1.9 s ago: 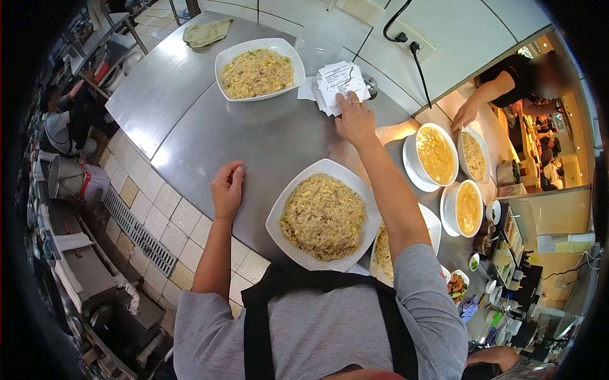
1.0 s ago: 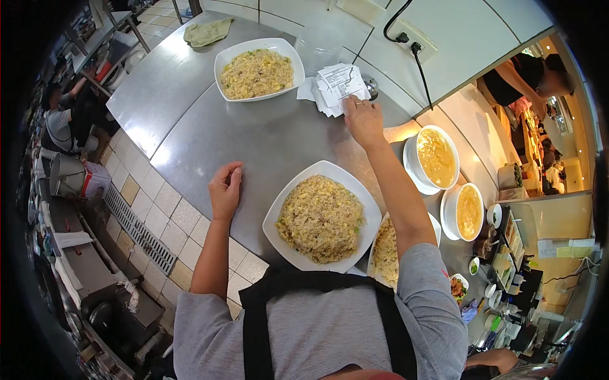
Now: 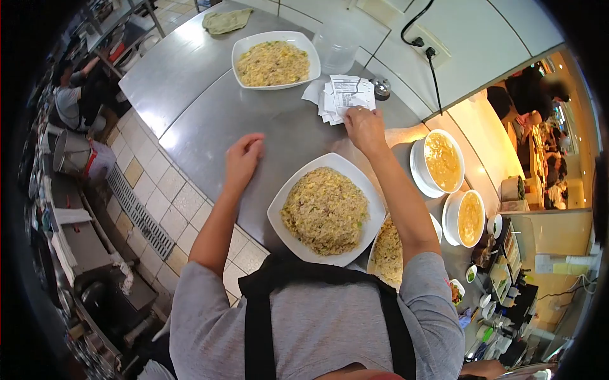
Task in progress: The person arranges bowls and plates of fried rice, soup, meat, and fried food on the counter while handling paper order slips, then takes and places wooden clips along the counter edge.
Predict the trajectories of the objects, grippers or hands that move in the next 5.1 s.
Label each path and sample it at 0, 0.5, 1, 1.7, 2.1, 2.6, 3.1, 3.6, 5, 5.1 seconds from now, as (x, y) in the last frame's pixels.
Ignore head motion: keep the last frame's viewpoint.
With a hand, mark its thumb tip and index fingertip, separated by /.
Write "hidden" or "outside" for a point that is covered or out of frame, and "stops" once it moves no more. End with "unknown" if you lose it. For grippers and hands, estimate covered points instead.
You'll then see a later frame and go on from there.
left hand: (259, 143)/(262, 140) (332, 114)/(333, 115) (347, 113)/(345, 115) (338, 110)/(339, 113) (339, 109)/(338, 110) (342, 104)/(339, 103) (336, 108)/(333, 104) (334, 108)/(330, 103) (339, 107)/(335, 100) (339, 107)/(336, 100)
right hand: (350, 119)/(351, 119) (353, 122)/(352, 125) (351, 124)/(359, 120) (376, 104)/(371, 100) (373, 108)/(365, 101) (361, 104)/(363, 98) (363, 102)/(365, 99) (363, 102)/(367, 98) (347, 136)/(357, 108) (347, 136)/(358, 108)

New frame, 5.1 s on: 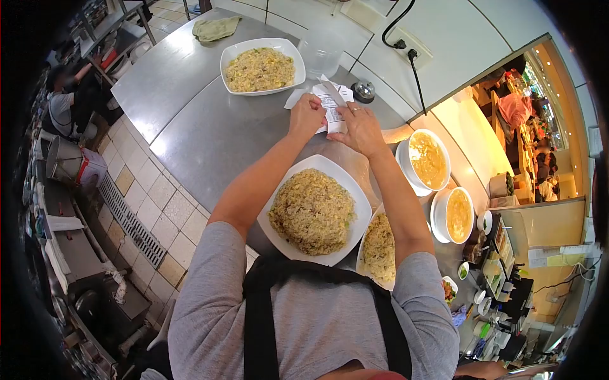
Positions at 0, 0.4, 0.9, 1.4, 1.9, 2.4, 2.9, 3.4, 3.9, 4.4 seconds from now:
stack of paper order slips: (328, 103) (328, 104) (324, 105) (326, 105) (325, 106) (326, 106) (340, 108) (339, 114) stops
left hand: (324, 110)/(320, 103) (324, 105)/(323, 102) (324, 108)/(324, 111) (328, 112)/(330, 117) (322, 111)/(324, 116) (323, 108)/(324, 113) (325, 114)/(323, 118) (321, 123)/(318, 126) stops
right hand: (331, 138)/(341, 110) (336, 127)/(344, 109) (348, 117)/(346, 109) (353, 110)/(355, 107) (347, 112)/(352, 110) (347, 114)/(350, 112) (337, 129)/(339, 125) (328, 137)/(330, 135) stops

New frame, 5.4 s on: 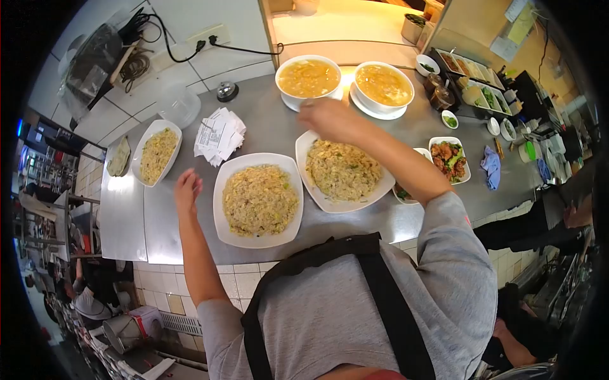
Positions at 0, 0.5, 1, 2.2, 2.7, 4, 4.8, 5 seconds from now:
white bowl of yellow soup on saucer: (383, 87) (383, 87) (383, 87) (383, 87) (383, 87) (376, 65) (389, 46) (387, 48)
left hand: (193, 174)/(194, 171) (197, 216)/(199, 213) (238, 239)/(225, 240) (254, 244)/(241, 259) (378, 115)/(357, 106) (377, 72)/(377, 78) (395, 72)/(389, 78) (391, 93)/(382, 92)
right hand: (307, 125)/(310, 123) (414, 123)/(414, 123) (455, 119)/(454, 119) (378, 54)/(377, 55) (401, 60)/(396, 68) (394, 39)/(387, 54) (338, 41)/(329, 38) (323, 62)/(312, 60)

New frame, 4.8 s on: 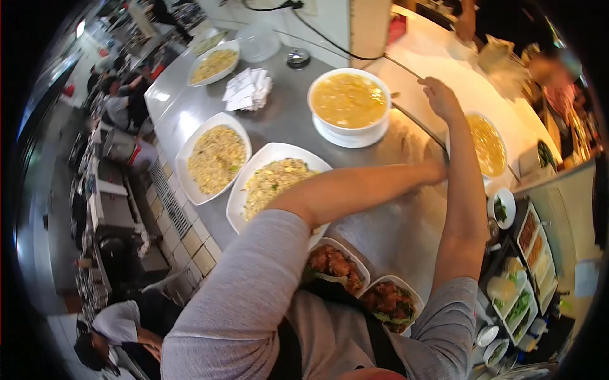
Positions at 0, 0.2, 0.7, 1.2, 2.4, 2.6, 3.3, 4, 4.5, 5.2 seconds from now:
white bowl of yellow soup on saucer: (349, 103) (349, 103) (349, 103) (350, 102) (327, 108) stops
wooden clip: (395, 95) (398, 102) (405, 120) hidden hidden hidden hidden hidden hidden hidden
blue cloth: (429, 366) (429, 366) (429, 366) (429, 366) (429, 366) (429, 366) (440, 353) (446, 341) (446, 341) (440, 347)
left hand: (451, 176)/(441, 177) (384, 186)/(386, 176) (224, 162)/(233, 152) (176, 160)/(180, 154) (176, 165)/(179, 160) (184, 180)/(178, 172) (197, 196)/(193, 194) (198, 193)/(192, 195) (198, 193)/(192, 194) (202, 196)/(204, 198)
right hand: (425, 89)/(420, 80) (395, 99)/(389, 89) (407, 129)/(405, 133) (382, 121)/(381, 126) (450, 299)/(456, 295) (463, 339)/(463, 345) (434, 354)/(448, 352) (440, 347)/(450, 345) (441, 347)/(452, 344) unknown

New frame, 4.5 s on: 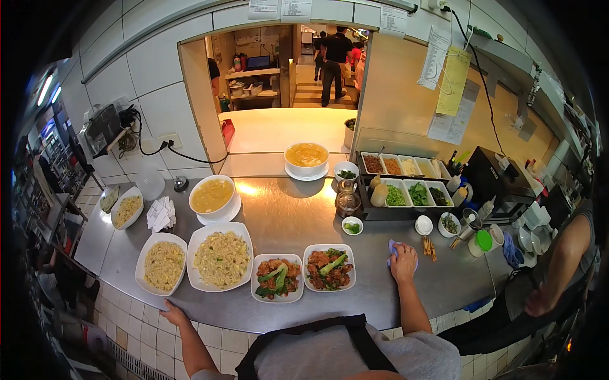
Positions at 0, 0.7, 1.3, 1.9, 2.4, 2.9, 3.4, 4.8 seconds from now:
left hand: (163, 298)/(158, 308) (167, 301)/(169, 308) (168, 305)/(176, 310) (170, 305)/(173, 312) (170, 304)/(172, 313) (171, 302)/(178, 307) (215, 316)/(207, 308) (280, 355)/(288, 346)
right hand: (395, 255)/(396, 246) (397, 88)/(397, 72) (391, 36)/(387, 22) (339, 114)/(331, 108) (399, 256)/(402, 253) (390, 267)/(392, 262) (420, 278)/(428, 268) (285, 360)/(282, 360)

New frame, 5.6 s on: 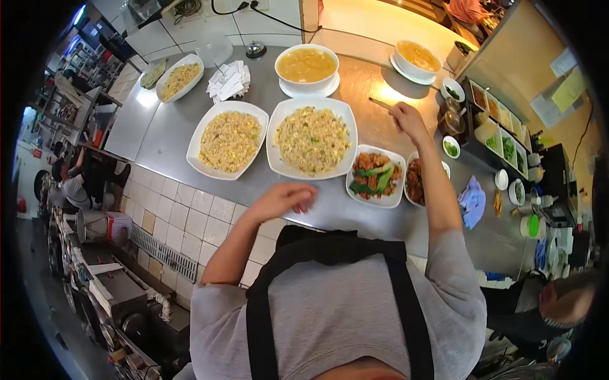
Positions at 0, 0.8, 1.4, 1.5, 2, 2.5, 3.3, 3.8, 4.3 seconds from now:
large white plate of fried rice: (311, 139) (311, 139) (311, 139) (311, 139) (312, 139) (315, 142) (349, 34) (346, 34) (344, 37)
wooden clip: (380, 103) (337, 81) (345, 82) (345, 83) (334, 99) (348, 102) (364, 20) (364, 22) hidden
left hand: (308, 195)/(315, 194) (277, 65)/(281, 69) (284, 110)/(278, 97) (285, 139)/(275, 120) (284, 169)/(279, 155) (276, 167)/(282, 159) (329, 34)/(329, 35) (328, 35)/(327, 33) (288, 35)/(286, 40)
right hand: (391, 110)/(393, 117) (343, 94)/(344, 106) (353, 77)/(349, 83) (352, 77)/(350, 83) (334, 93)/(339, 93) (415, 114)/(413, 106) (417, 217)/(411, 213) (408, 223)/(403, 220) (375, 90)/(369, 94)

